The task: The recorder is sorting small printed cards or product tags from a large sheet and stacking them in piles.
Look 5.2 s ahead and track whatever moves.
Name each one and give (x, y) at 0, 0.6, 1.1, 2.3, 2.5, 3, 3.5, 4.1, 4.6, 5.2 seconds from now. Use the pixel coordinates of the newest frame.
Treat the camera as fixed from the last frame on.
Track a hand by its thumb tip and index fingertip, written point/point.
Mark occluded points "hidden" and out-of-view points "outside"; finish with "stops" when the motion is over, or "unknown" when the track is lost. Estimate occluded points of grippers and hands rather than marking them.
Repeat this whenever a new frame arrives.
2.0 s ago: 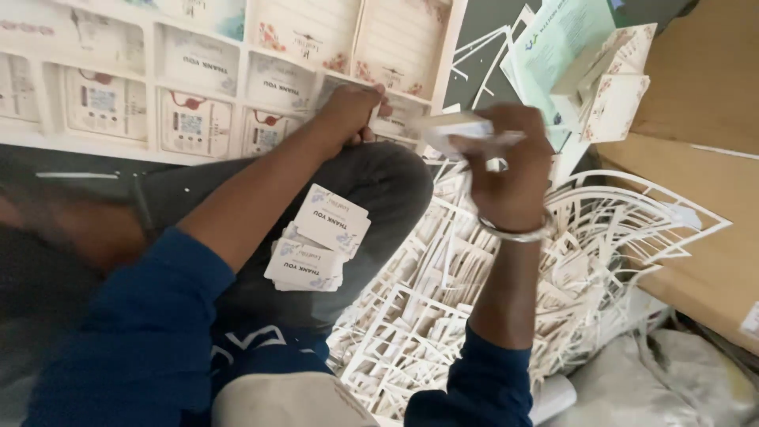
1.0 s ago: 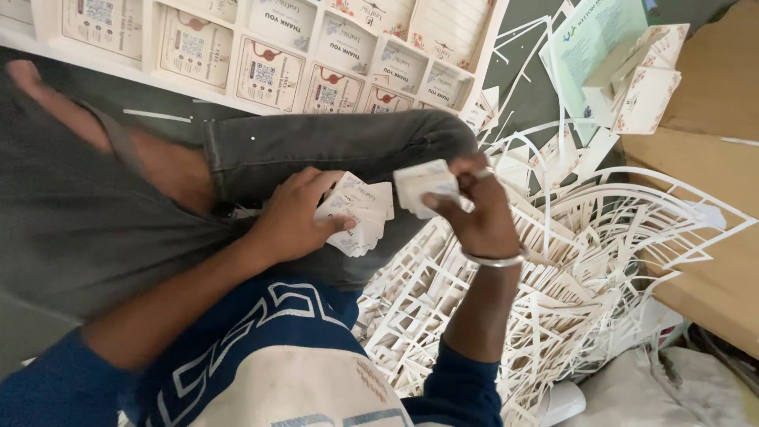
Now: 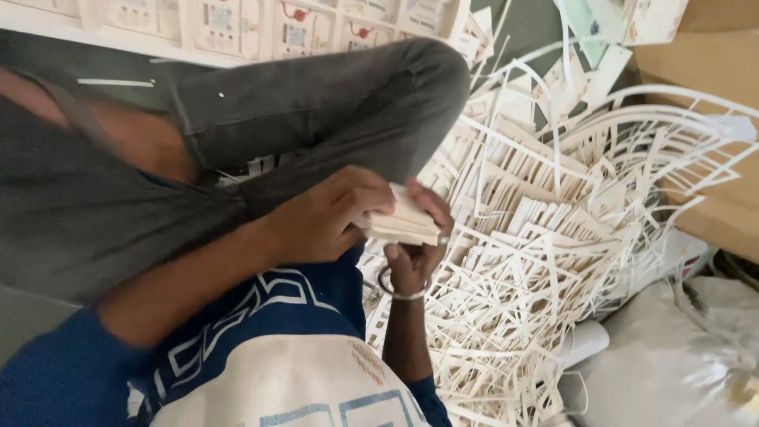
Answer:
stack of thank-you cards: (401, 216) (397, 212) (406, 218) outside outside outside outside stops
left hand: (369, 232)/(382, 204) (382, 229)/(403, 155) (385, 233)/(413, 177) (377, 24)/outside outside outside (133, 14)/outside (142, 32)/(136, 8) (167, 51)/outside (194, 36)/outside
right hand: (385, 247)/(416, 194) (365, 248)/(415, 191) (388, 256)/(439, 198) (448, 16)/outside outside outside outside (460, 66)/(457, 62) (472, 72)/(469, 68) outside

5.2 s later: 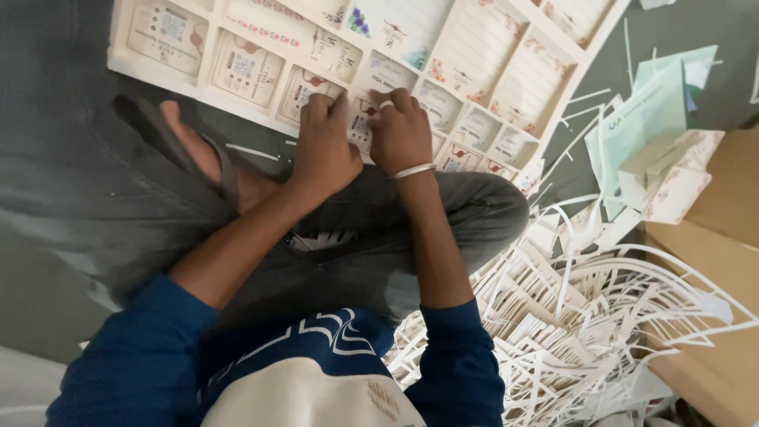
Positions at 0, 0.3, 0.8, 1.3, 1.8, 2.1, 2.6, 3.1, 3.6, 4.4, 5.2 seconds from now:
large die-cut card sheets: (362, 53) (362, 53) (365, 42) (369, 47) (371, 43) (360, 48) (364, 61) (362, 80) stops
first bunch of QR-code tags: (362, 127) (362, 127) (362, 127) (362, 127) (373, 143) (370, 140) (490, 215) (396, 281) (409, 280) stops
left hand: (348, 145)/(343, 94) (348, 137)/(343, 93) (359, 113)/(346, 103) (365, 116)/(366, 114) (369, 116)/(371, 119) (365, 114)/(369, 121) (356, 112)/(349, 113) (375, 151)/(379, 133) (395, 170)/(396, 130) (413, 150)/(398, 123) (415, 152)/(404, 149)
right hand: (374, 124)/(373, 101) (375, 120)/(379, 95) (374, 120)/(378, 98) (388, 92)/(390, 102) (384, 156)/(370, 114) (382, 150)/(371, 111) (495, 224)/(494, 197) (410, 283)/(407, 254) (441, 155)/(448, 139) (427, 130)/(433, 124) (432, 123)/(430, 126)

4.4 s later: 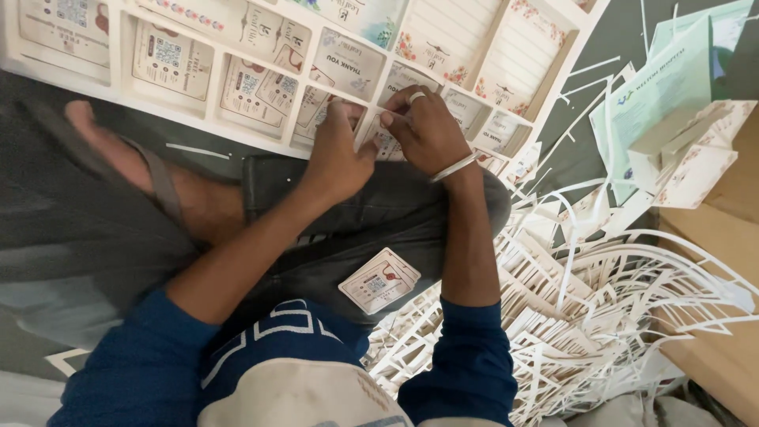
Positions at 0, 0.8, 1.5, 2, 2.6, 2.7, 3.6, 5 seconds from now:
large die-cut card sheets: (308, 53) (310, 61) (300, 67) (300, 61) (296, 60) (295, 61) (318, 49) (311, 60)
second bunch of QR-code tags: (384, 142) (384, 142) (384, 142) (375, 154) (374, 156) (374, 154) (372, 140) (471, 289)
left hand: (375, 139)/(355, 109) (374, 143)/(364, 139) (373, 157)/(376, 149) (376, 132)/(383, 132) (371, 118)/(379, 126) (371, 118)/(377, 125) (364, 92)/(364, 117) (358, 255)/(359, 249)
right hand: (386, 118)/(394, 110) (392, 108)/(392, 111) (399, 124)/(402, 122) (378, 165)/(391, 131) (380, 166)/(389, 131) (381, 167)/(386, 132) (377, 150)/(375, 125) (472, 285)/(478, 269)

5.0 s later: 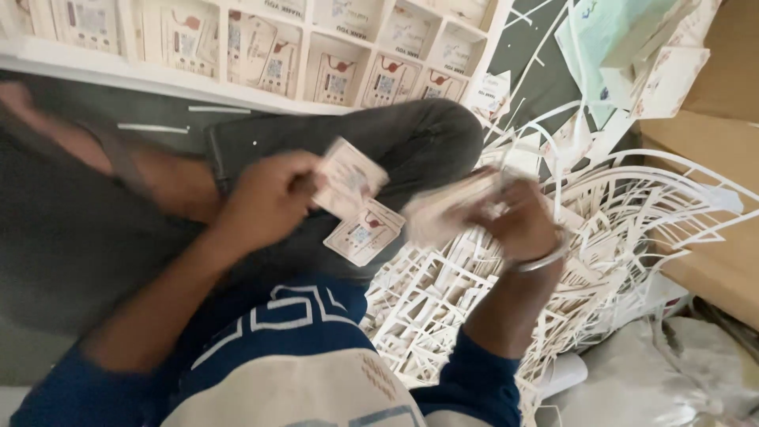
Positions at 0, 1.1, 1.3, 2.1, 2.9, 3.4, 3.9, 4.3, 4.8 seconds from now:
large die-cut card sheets: (273, 45) (273, 45) (273, 45) outside outside outside outside outside outside
second bunch of QR-code tags: (453, 204) (365, 213) stops
third bunch of QR-code tags: (387, 83) (387, 83) (387, 83) (387, 83) (387, 83) (387, 83) (368, 61) stops
left hand: (330, 189)/(332, 185) (349, 82)/(346, 27) (355, 70)/(343, 32) (376, 51)/(366, 31) (372, 68)/(368, 47) (371, 64)/(374, 51) (364, 36)/(365, 39) (362, 30)/(364, 42) (361, 32)/(364, 27)
right hand: (453, 200)/(457, 184) (393, 58)/(390, 26) (383, 61)/(387, 26) (397, 40)/(397, 29) (392, 30)/(389, 34) (393, 23)/(396, 31) (378, 63)/(390, 22) (379, 77)/(388, 29) (365, 87)/(384, 25)

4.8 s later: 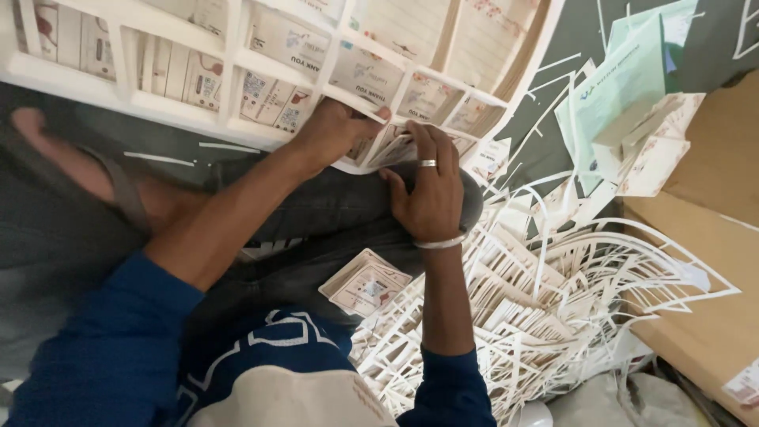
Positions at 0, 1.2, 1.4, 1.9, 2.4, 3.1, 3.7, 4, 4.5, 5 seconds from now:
third bunch of QR-code tags: (394, 147) (373, 291) (373, 291) (373, 291) (373, 291) (373, 291) hidden hidden hidden hidden
fourth bunch of QR-code tags: hidden hidden hidden hidden hidden (397, 141) (387, 281) (381, 283) stops
fifth bunch of QR-code tags: hidden hidden hidden hidden hidden hidden (390, 139) (390, 139) (377, 151) (433, 242)
left hand: (387, 116)/(389, 109) (384, 138)/(380, 121) (385, 141)/(388, 120) (379, 156)/(386, 130) (383, 143)/(382, 116) (377, 146)/(385, 117) (385, 128)/(386, 102) (383, 120)/(383, 104) (373, 124)/(385, 116) (381, 106)/(374, 110)
right hand: (385, 170)/(410, 125) (417, 123)/(418, 116) (421, 130)/(420, 122) (420, 124)/(420, 122) (426, 122)/(422, 102) (393, 150)/(428, 136) (406, 273)/(420, 249) (403, 166)/(415, 140) (383, 160)/(384, 122) (435, 235)/(445, 223)

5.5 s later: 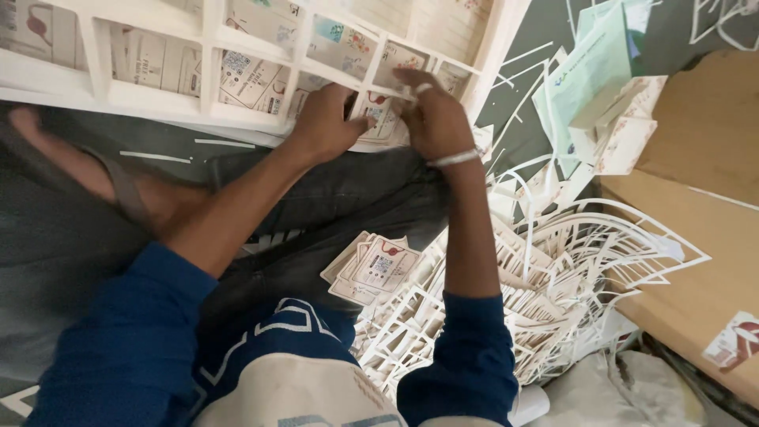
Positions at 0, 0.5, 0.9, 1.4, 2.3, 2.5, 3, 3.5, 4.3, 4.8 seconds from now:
large die-cut card sheets: (273, 59) (266, 42) (261, 44) (271, 53) (274, 55) (270, 56) (275, 52) (263, 54) (301, 85) (308, 87)
sixth bunch of QR-code tags: (379, 119) (379, 119) (379, 119) (379, 119) (379, 119) (381, 122) (388, 123) (513, 128) (376, 266) (376, 275)
left hand: (375, 123)/(367, 100) (373, 129)/(371, 96) (381, 129)/(381, 99) (377, 124)/(375, 99) (373, 134)/(380, 108) (372, 109)/(386, 97) (375, 83)/(376, 94) (369, 92)/(370, 94) (397, 131)/(366, 128) (419, 183)/(413, 177)
right hand: (404, 103)/(408, 75) (400, 98)/(406, 94) (397, 98)/(404, 94) (397, 104)/(403, 97) (420, 113)/(418, 94) (382, 143)/(398, 106) (397, 136)/(408, 117) (568, 145)/(560, 125) (378, 276)/(392, 235) (475, 154)/(476, 150)

